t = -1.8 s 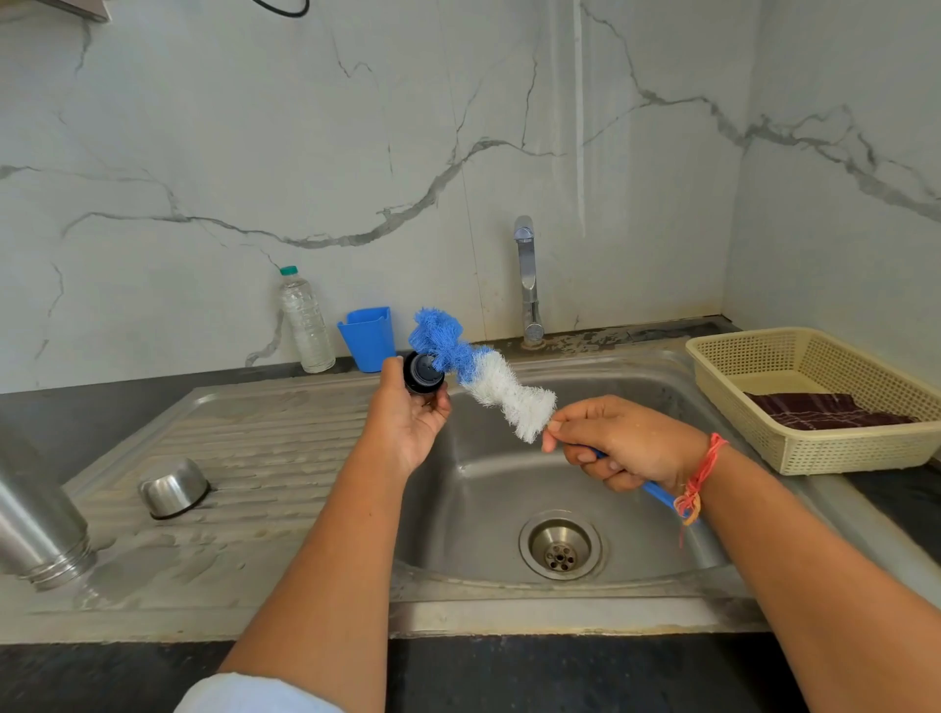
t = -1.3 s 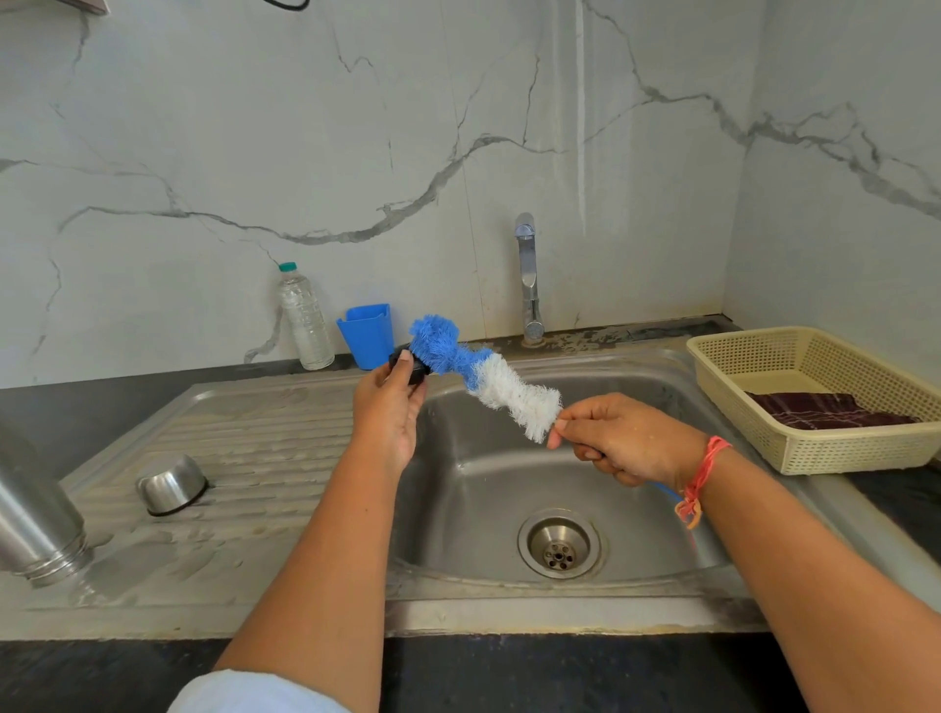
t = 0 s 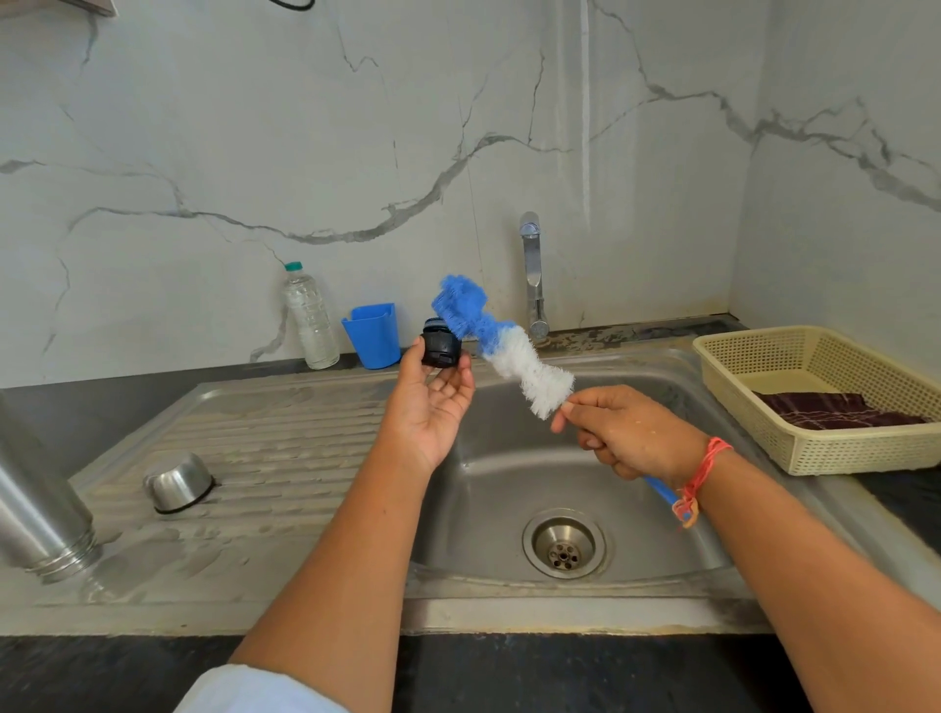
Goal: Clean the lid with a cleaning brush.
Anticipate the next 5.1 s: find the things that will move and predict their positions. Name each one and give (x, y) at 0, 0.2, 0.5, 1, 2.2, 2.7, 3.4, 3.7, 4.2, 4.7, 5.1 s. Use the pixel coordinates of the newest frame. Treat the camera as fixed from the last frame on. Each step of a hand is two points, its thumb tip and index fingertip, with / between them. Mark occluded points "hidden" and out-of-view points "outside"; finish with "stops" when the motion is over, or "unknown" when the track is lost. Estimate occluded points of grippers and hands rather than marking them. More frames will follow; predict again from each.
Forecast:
black flask lid: (440, 344) (434, 345) (459, 346) (438, 352) (424, 358) (440, 361) (436, 360) (452, 361) (430, 357) (419, 354) (419, 353)
blue and white bottle brush: (541, 384) (541, 387) (539, 397) (540, 388) (530, 398) (530, 393) (529, 399) (541, 394) (533, 388) (523, 393) (522, 400)
left hand: (423, 340)/(446, 347) (425, 340)/(436, 343) (447, 344)/(450, 340) (425, 343)/(437, 350) (413, 345)/(425, 355) (429, 346)/(445, 356) (423, 345)/(439, 356) (447, 351)/(450, 359) (426, 346)/(427, 354) (399, 340)/(411, 344) (416, 349)/(413, 349)
right hand: (566, 406)/(555, 434) (567, 408)/(554, 435) (558, 416)/(545, 440) (565, 409)/(550, 431) (555, 423)/(540, 447) (553, 420)/(536, 443) (550, 424)/(536, 447) (561, 415)/(547, 442) (556, 411)/(543, 436) (546, 409)/(535, 442) (545, 414)/(536, 447)

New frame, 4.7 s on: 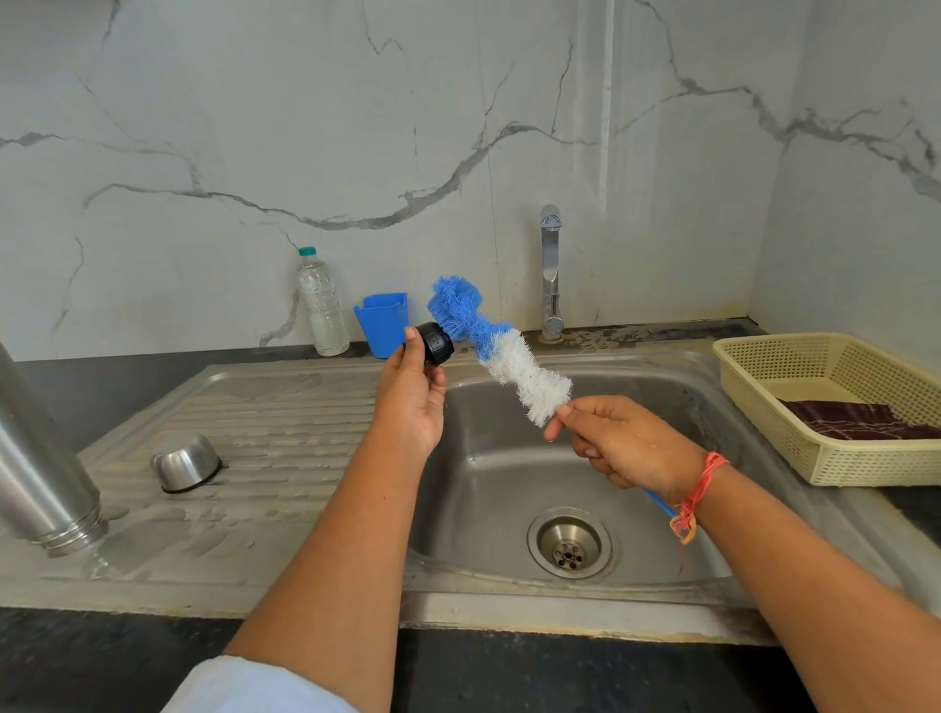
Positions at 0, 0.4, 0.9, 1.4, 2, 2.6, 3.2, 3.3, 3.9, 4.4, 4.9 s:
black flask lid: (432, 344) (433, 343) (421, 331) (442, 329) (449, 321) (432, 324) (452, 323) (432, 321) (439, 324) stops
left hand: (414, 329)/(424, 334) (430, 339)/(426, 339) (424, 336)/(425, 340) (454, 335)/(463, 335) (445, 327)/(466, 333) (439, 332)/(449, 333) (465, 337)/(455, 341) (451, 334)/(438, 337) (427, 332)/(442, 330) (450, 340)/(450, 335) (455, 340)/(441, 336)

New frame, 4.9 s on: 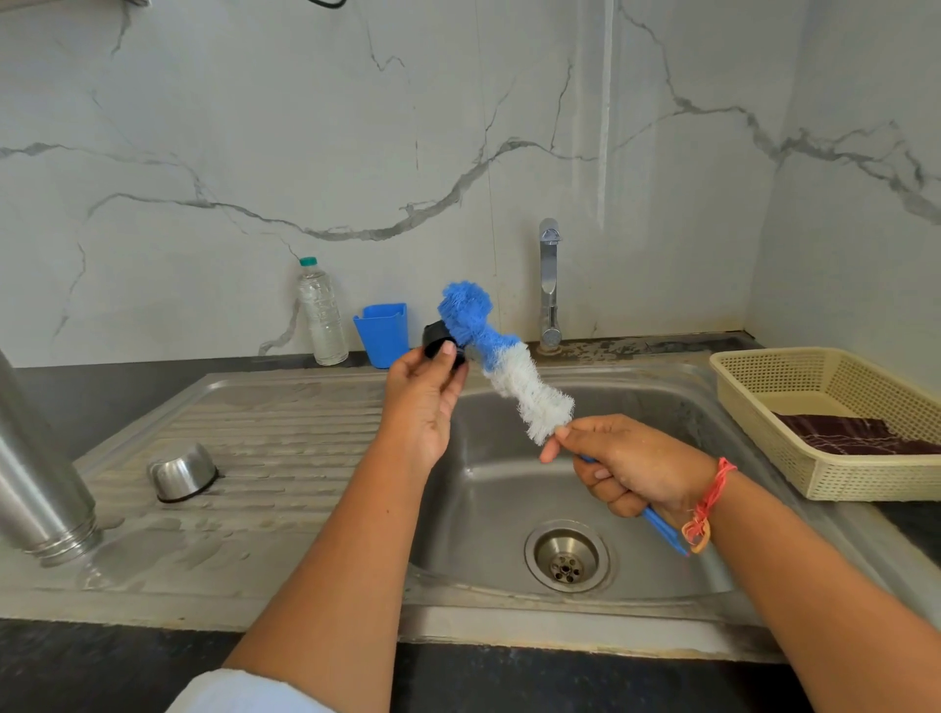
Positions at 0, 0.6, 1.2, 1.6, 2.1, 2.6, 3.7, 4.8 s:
left hand: (453, 351)/(440, 347) (433, 341)/(441, 334) (453, 347)/(459, 343) (460, 349)/(456, 346) (449, 344)/(450, 341) (440, 350)/(442, 345) (450, 346)/(435, 344) (451, 345)/(447, 341)

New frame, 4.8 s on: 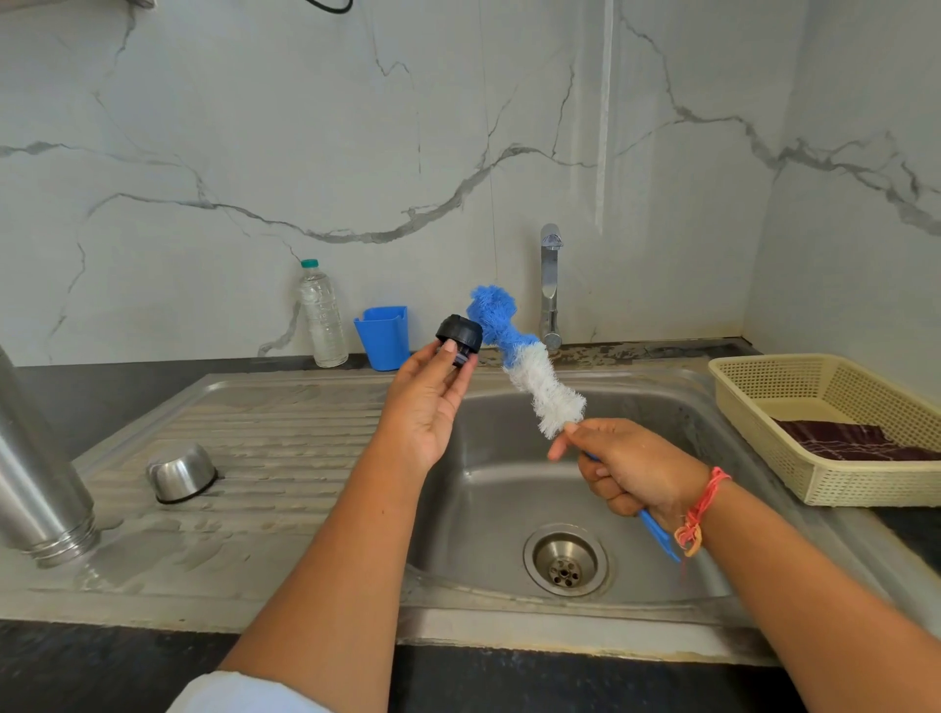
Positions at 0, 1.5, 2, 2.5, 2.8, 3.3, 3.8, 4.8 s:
black flask lid: (459, 337) (444, 345) (463, 346) (463, 342) (430, 339) (441, 329) (457, 342) (427, 359)
blue and white bottle brush: (554, 401) (540, 399) (549, 393) (550, 392) (533, 403) (532, 397) (545, 392) (540, 412)
left hand: (454, 348)/(449, 344) (434, 351)/(434, 347) (454, 355)/(450, 343) (449, 348)/(459, 348) (421, 346)/(432, 347) (436, 341)/(447, 335) (446, 348)/(455, 337) (416, 348)/(419, 360)
right hand: (567, 423)/(552, 455) (561, 419)/(562, 453) (567, 416)/(569, 448) (567, 415)/(567, 448) (552, 426)/(550, 456) (547, 423)/(545, 450) (561, 424)/(560, 435) (562, 431)/(561, 460)

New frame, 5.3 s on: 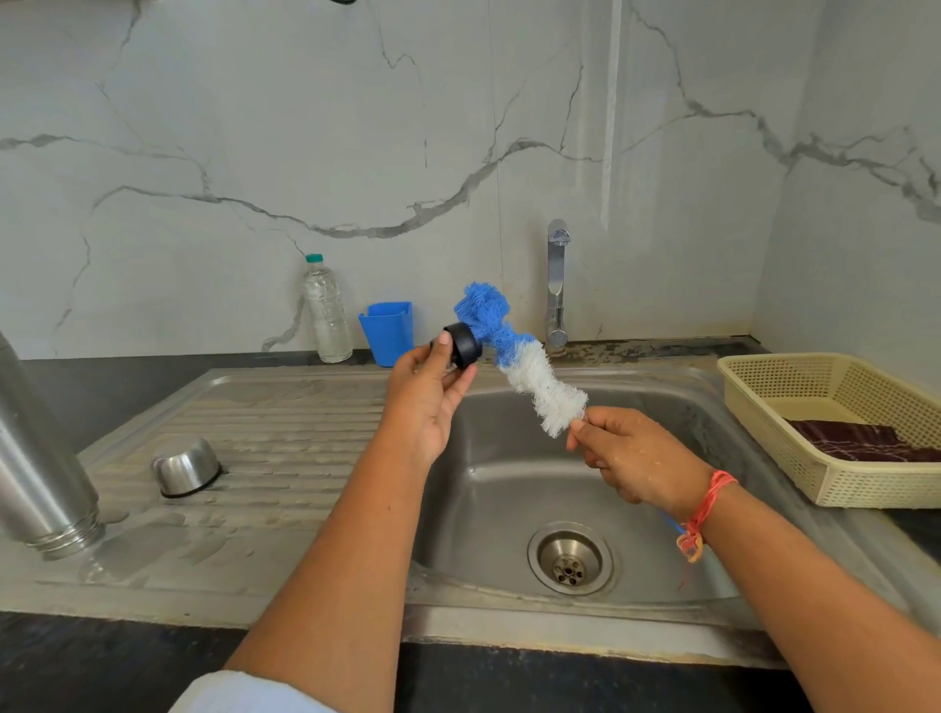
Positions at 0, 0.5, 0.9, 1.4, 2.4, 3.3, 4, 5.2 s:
black flask lid: (462, 345) (434, 347) (426, 343) (445, 343) (460, 360) (423, 354) (420, 349) (432, 356)
blue and white bottle brush: (553, 398) (544, 410) (540, 410) (541, 407) (539, 413) (535, 423) (540, 413) (547, 412)
left hand: (447, 339)/(448, 349) (419, 341)/(440, 342) (431, 344)/(436, 340) (450, 350)/(458, 345) (449, 358)/(462, 351) (427, 354)/(412, 350) (405, 328)/(422, 330) (423, 343)/(429, 343)
right hand: (574, 421)/(571, 451) (564, 431)/(561, 461) (559, 435)/(557, 461) (557, 436)/(555, 459) (556, 438)/(554, 468) (557, 444)/(555, 476) (562, 436)/(559, 464) (574, 433)/(572, 466)

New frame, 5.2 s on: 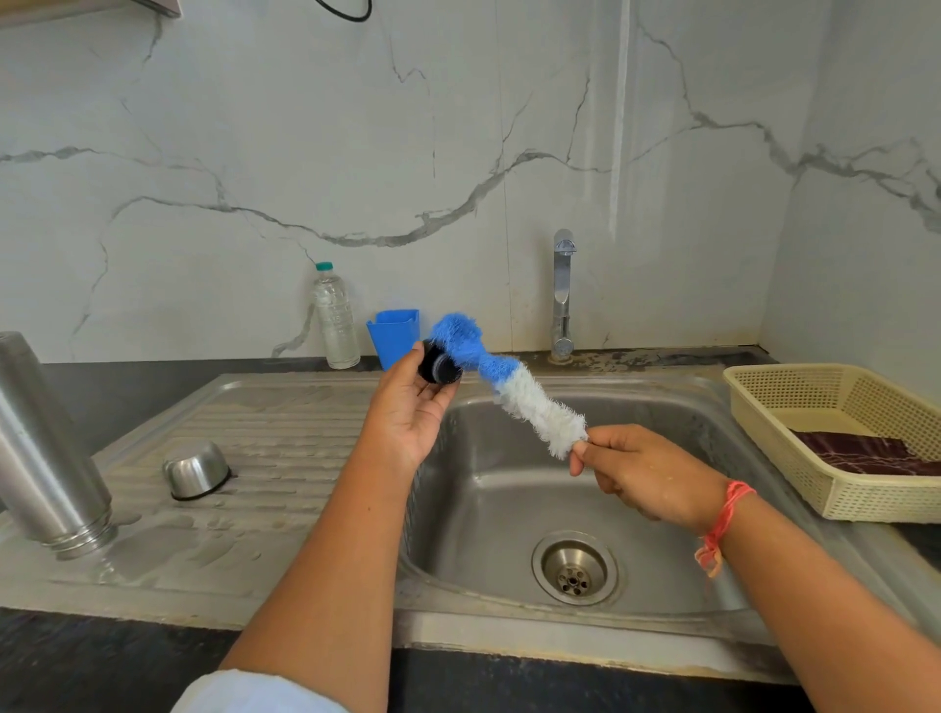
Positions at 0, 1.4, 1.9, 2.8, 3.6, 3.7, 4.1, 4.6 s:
black flask lid: (438, 363) (432, 360) (472, 367) (441, 340) (458, 353) (470, 356) (489, 351) (433, 360)
blue and white bottle brush: (551, 420) (541, 428) (549, 415) (565, 390) (546, 414) (554, 407) (567, 392) (554, 408)
left hand: (429, 350)/(435, 351) (426, 343)/(435, 341) (461, 348)/(467, 346) (431, 342)/(439, 342) (447, 351)/(452, 347) (456, 353)/(461, 348) (471, 350)/(479, 344) (412, 350)/(450, 358)
right hand: (578, 442)/(575, 474) (565, 451)/(562, 484) (572, 436)/(567, 469) (580, 415)/(565, 426) (563, 432)/(538, 455) (571, 425)/(543, 446) (581, 407)/(555, 426) (577, 423)/(567, 459)

